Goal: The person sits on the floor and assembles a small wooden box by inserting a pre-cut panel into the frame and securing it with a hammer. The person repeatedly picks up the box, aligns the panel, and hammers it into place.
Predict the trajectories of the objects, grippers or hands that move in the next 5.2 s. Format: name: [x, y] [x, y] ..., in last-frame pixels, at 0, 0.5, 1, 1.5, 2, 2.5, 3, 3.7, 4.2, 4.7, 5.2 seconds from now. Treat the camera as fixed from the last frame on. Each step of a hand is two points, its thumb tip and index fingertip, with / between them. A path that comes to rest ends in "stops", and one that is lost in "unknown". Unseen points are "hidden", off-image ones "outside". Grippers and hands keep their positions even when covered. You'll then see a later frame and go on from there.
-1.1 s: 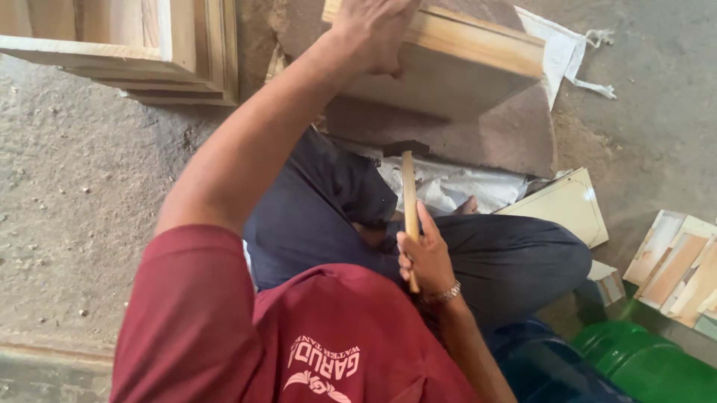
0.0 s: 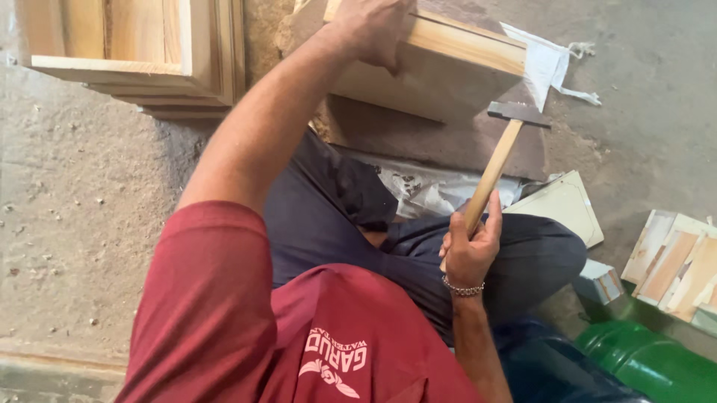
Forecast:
wooden box with cream panel: [428, 62] [410, 61] [405, 95] [420, 104] [405, 96] [374, 69] stops
wooden-handled hammer: [493, 174] [482, 153] hidden hidden hidden [427, 156] [427, 156] [463, 135] [480, 127] [496, 104] [504, 83]
left hand: [395, 78]/[394, 26] [368, 54]/[382, 46] [350, 93]/[388, 84] [361, 107]/[402, 92] [310, 32]/outside [293, 32]/outside [300, 30]/outside [408, 191]/[411, 179] [410, 185]/[410, 182] [431, 36]/[430, 31] [438, 28]/[440, 24]
right hand: [457, 212]/[494, 186] [463, 183]/[483, 162] [456, 178]/[470, 150] [444, 187]/[497, 160] [465, 143]/[487, 125] [449, 43]/[449, 44] [441, 50]/[444, 48] [439, 159]/[461, 151] [452, 141]/[468, 139] [456, 126]/[466, 128] [475, 124]/[467, 122]

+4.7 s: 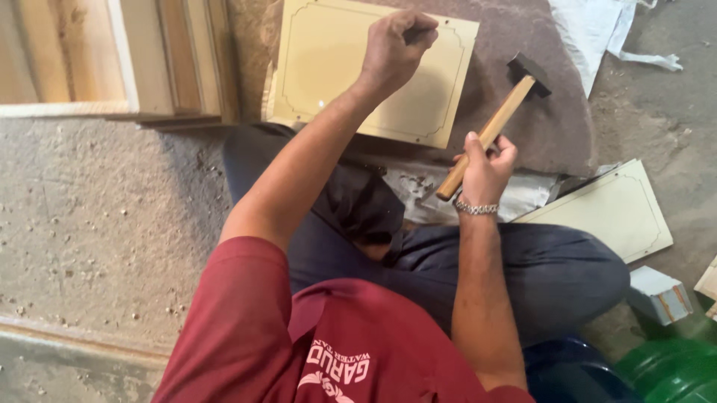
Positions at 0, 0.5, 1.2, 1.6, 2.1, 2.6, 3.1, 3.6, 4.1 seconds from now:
wooden-handled hammer: [497, 123] [504, 100] [446, 65] [441, 52] [437, 65] [479, 169] [404, 68] [414, 100] [475, 148]
left hand: [434, 33]/[432, 27] [445, 21]/[446, 16] [444, 17]/[440, 3] [446, 17]/[439, 7] [447, 20]/[440, 7] [437, 9]/outside [434, 12]/outside [435, 6]/outside [433, 206]/[439, 194]
right hand: [472, 134]/[489, 133] [493, 133]/[486, 130] [459, 138]/[489, 97] [459, 132]/[486, 92] [457, 137]/[483, 96] [548, 148]/[610, 136] [462, 133]/[487, 98] [460, 143]/[487, 103] [494, 142]/[519, 119]

